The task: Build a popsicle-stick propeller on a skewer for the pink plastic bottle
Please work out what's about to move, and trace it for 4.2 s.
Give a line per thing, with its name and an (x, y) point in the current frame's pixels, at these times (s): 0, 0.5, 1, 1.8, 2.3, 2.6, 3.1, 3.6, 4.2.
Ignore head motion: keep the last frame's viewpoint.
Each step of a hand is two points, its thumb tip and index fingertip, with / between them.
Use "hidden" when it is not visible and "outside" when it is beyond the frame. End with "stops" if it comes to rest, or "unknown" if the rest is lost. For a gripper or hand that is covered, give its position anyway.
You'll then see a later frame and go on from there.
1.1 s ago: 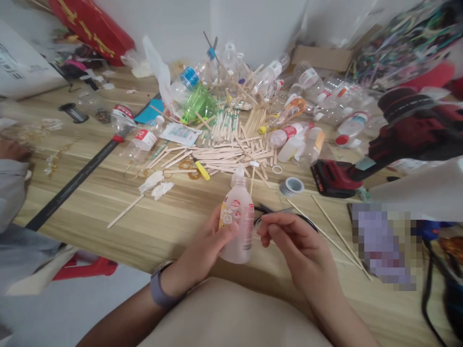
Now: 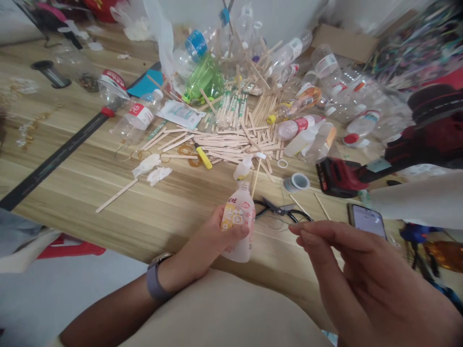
pink plastic bottle: (238, 224) (239, 225) (240, 227) (244, 233) (241, 235) (243, 234) (247, 229) (244, 232) (248, 231)
left hand: (250, 222)/(245, 211) (250, 225)/(247, 214) (255, 230)/(244, 215) (257, 231)/(249, 221) (254, 225)/(253, 226) (250, 216)/(249, 226) (268, 251)/(250, 217) (258, 240)/(249, 222) (271, 260)/(252, 220)
right hand: (306, 238)/(298, 229) (294, 230)/(285, 226) (264, 231)/(256, 230) (247, 233)/(265, 234) (248, 247)/(256, 255) (252, 233)/(265, 225) (254, 232)/(266, 204) (252, 247)/(259, 206) (257, 233)/(255, 204)

